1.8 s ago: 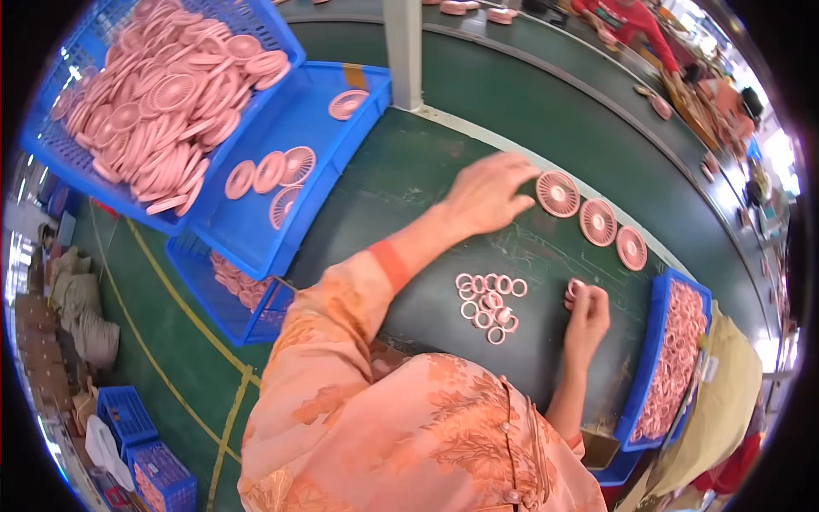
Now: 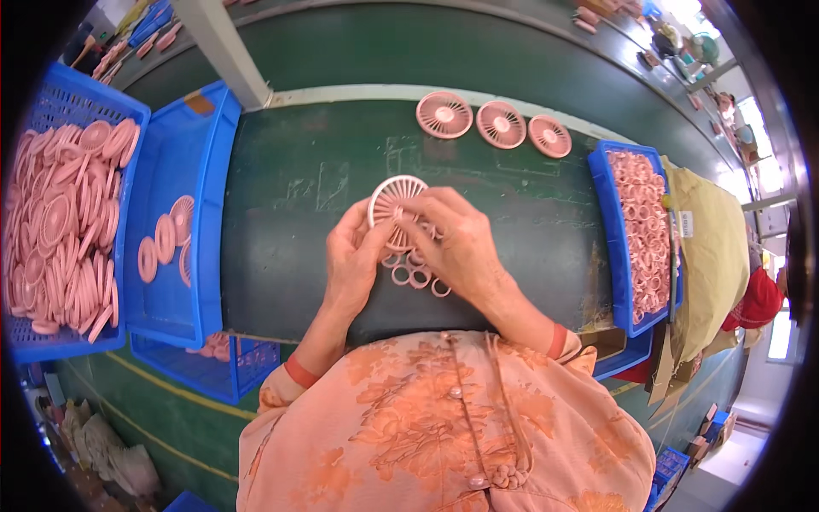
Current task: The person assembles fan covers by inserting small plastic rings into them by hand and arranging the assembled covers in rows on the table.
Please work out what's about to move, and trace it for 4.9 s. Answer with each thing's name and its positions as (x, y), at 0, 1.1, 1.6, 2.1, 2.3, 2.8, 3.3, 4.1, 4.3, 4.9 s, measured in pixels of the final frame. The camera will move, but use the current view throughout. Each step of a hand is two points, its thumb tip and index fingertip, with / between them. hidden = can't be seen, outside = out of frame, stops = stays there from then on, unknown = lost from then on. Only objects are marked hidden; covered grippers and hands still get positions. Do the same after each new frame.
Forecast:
pink round fan cover: (401, 212) (352, 169) (373, 118) stops
pink round fan cover: (165, 238) (165, 238) (165, 238) (166, 242) (163, 237) (342, 218) (368, 227) (372, 226) (373, 227) (378, 230)
small pink plastic ring: hidden (437, 232) (478, 222) (458, 223) (457, 222) (429, 228) (435, 226) (427, 217) (424, 218) (386, 225)
left hand: (385, 220)/(388, 203) (362, 169)/(354, 159) (376, 144)/(373, 121) (186, 236)/(167, 221) (177, 226)/(169, 224) (320, 217)/(330, 196) (347, 222)/(362, 207) (352, 223)/(367, 207) (351, 225)/(368, 209) (358, 233)/(374, 218)
right hand: (404, 222)/(404, 206) (450, 244)/(448, 227) (479, 218)/(471, 212) (452, 221)/(447, 210) (448, 223)/(443, 207) (428, 225)/(421, 212) (430, 223)/(423, 212) (431, 224)/(419, 206) (424, 229)/(417, 204) (384, 239)/(381, 217)

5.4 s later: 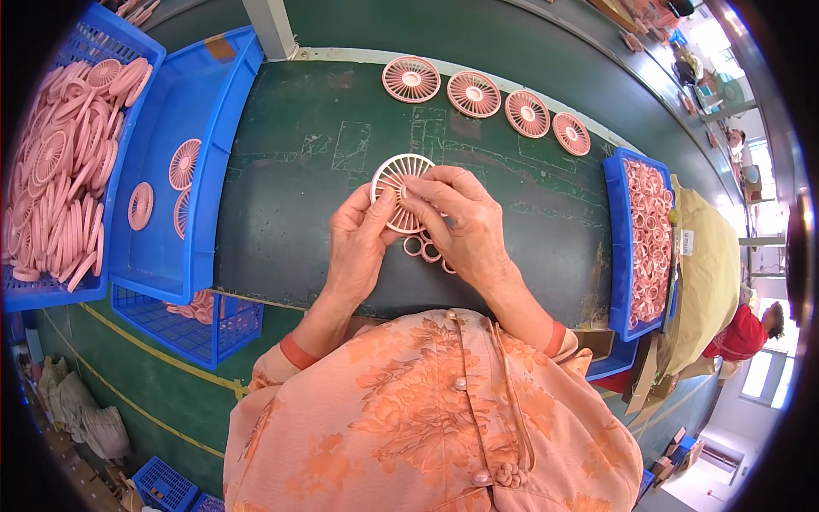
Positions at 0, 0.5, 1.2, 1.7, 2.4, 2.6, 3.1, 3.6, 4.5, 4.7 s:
pink round fan cover: (407, 193) (410, 213) (425, 187) (355, 95) (349, 75) stops
pink round fan cover: (184, 164) (184, 164) (184, 164) (184, 164) (184, 164) (191, 162) (196, 112) (397, 185) (409, 194) (408, 200)
small pink plastic ring: hidden hidden hidden hidden (481, 196) (474, 196) (455, 198) (432, 195) (408, 193) hidden
left hand: (385, 192)/(404, 184) (397, 201)/(412, 197) (424, 183)/(424, 172) (364, 107)/(365, 89) (226, 120)/(219, 100) (197, 155)/(176, 141) (192, 113)/(192, 112) (363, 170)/(387, 169) (392, 200)/(399, 184) (397, 200)/(403, 188)
right hand: (412, 203)/(412, 181) (414, 222)/(409, 203) (435, 176)/(428, 174) (470, 207)/(461, 193) (481, 198)/(479, 203) (483, 192)/(477, 190) (469, 200)/(458, 181) (434, 209)/(431, 180) (415, 202)/(417, 181) (415, 206)/(413, 186)

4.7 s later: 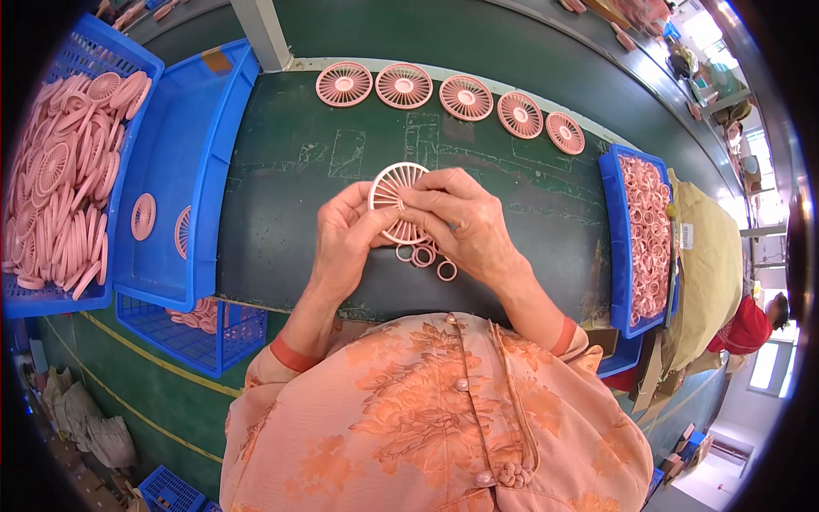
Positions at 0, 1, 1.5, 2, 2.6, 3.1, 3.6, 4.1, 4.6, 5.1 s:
pink round fan cover: (402, 204) (277, 98) (285, 93) stops
pink round fan cover: (182, 232) (182, 232) (187, 229) (151, 199) (395, 196) (417, 201) (431, 229) (457, 232) (465, 217) (462, 206)
small pink plastic ring: hidden (468, 192) (451, 195) (432, 197) (411, 197) hidden hidden hidden hidden hidden
left hand: (391, 203)/(397, 192) (293, 119)/(292, 100) (198, 231)/(199, 213) (161, 201)/(155, 192) (368, 194)/(390, 183) (386, 201)/(397, 195) (391, 211)/(398, 208) (432, 226)/(432, 215) (444, 219)/(443, 210) (428, 202)/(438, 202)
right hand: (409, 209)/(406, 189) (470, 190)/(467, 189) (450, 193)/(443, 184) (443, 200)/(430, 181) (416, 209)/(418, 183) (415, 216)/(416, 203) (412, 237)/(413, 221) (436, 225)/(440, 222) (449, 217)/(457, 200) (448, 221)/(446, 194)

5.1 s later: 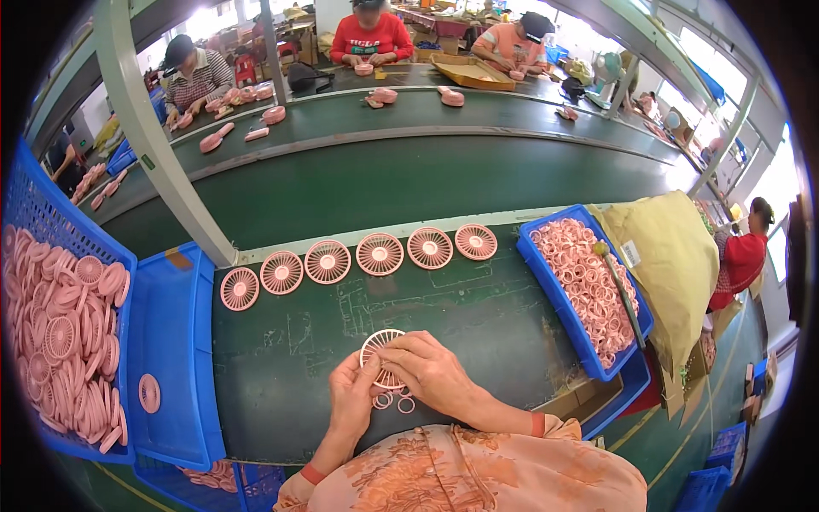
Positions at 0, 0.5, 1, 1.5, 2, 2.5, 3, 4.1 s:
pink round fan cover: (388, 358) (388, 367) (406, 379) (414, 361) (508, 276) (501, 279) stops
pink round fan cover: (148, 393) (148, 393) (148, 393) (148, 393) (148, 393) (148, 393) (160, 387) (354, 368)
small pink plastic ring: hidden hidden hidden hidden (408, 385) (399, 379) (411, 357) (365, 368)
left hand: (373, 356)/(382, 352) (369, 361)/(378, 353) (396, 380)/(392, 366) (401, 376)/(391, 348) (335, 381)/(315, 353) (205, 378)/(182, 355) (174, 393)/(161, 388) (344, 375)/(345, 355)
right hand: (390, 368)/(379, 349) (390, 378)/(385, 363) (396, 373)/(392, 369) (413, 361)/(412, 345) (479, 306)/(486, 285) (403, 383)/(403, 375) (415, 368)/(418, 362) (366, 378)/(360, 359)

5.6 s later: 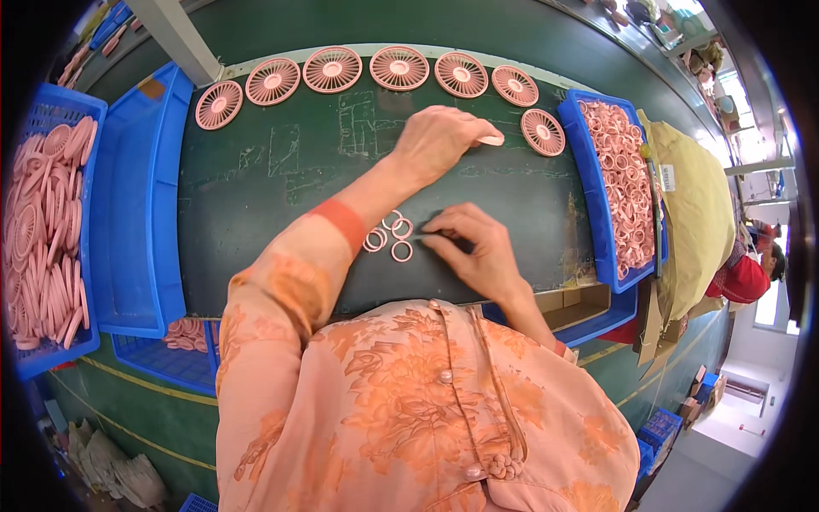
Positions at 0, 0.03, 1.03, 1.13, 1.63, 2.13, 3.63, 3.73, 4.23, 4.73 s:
small pink plastic ring: hidden hidden (456, 187) (447, 184) (399, 174) (401, 168) (371, 171) (370, 168) (376, 177) (374, 175)
bunch of pink fan covers: hidden hidden (46, 195) (43, 202) (68, 177) (41, 283) (66, 222) (75, 235) (117, 189) (129, 210)
left hand: (484, 145)/(488, 124) (486, 149)/(492, 128) (88, 194)/(47, 160) (73, 197)/(32, 169) (80, 178)/(79, 148) unknown
right hand: (437, 238)/(434, 224) (432, 239)/(428, 227) (462, 180)/(461, 182) (452, 178)/(452, 178) (404, 169)/(407, 165) (404, 162)/(406, 160) (374, 169)/(376, 167) (370, 167)/(370, 164) (377, 172)/(380, 170) (376, 170)/(376, 165)

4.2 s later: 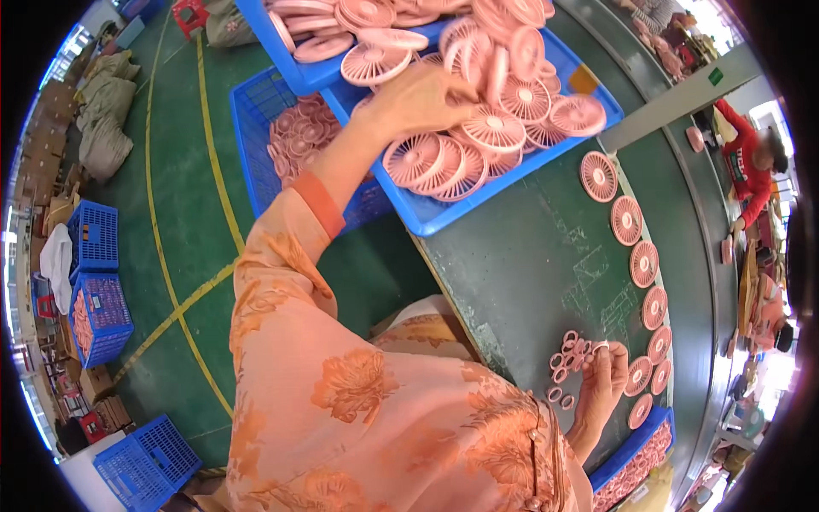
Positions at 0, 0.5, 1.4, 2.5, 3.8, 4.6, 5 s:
pink round fan cover: (376, 61) (376, 61) (376, 61) (493, 46) (613, 365) (646, 360) (654, 363)
small pink plastic ring: (600, 348) (602, 346) (611, 341) (608, 376) (589, 351) hidden hidden
bunch of pink fan covers: (493, 77) (476, 96) stops
blue perforated crate of pink parts: (301, 147) (301, 147) (314, 203) (557, 364) stops
left hand: (474, 112)/(476, 93) (333, 97)/(341, 88) (367, 291)/(358, 266) (466, 49)/(460, 30) (579, 338)/(585, 336) (622, 350)/(639, 349) (605, 351)/(628, 342)
right hand: (605, 348)/(605, 347) (607, 347)/(608, 344) (614, 342)/(618, 336) (611, 377)/(612, 367) (582, 359)/(595, 350) (586, 387)/(594, 382) (614, 385)/(634, 381)

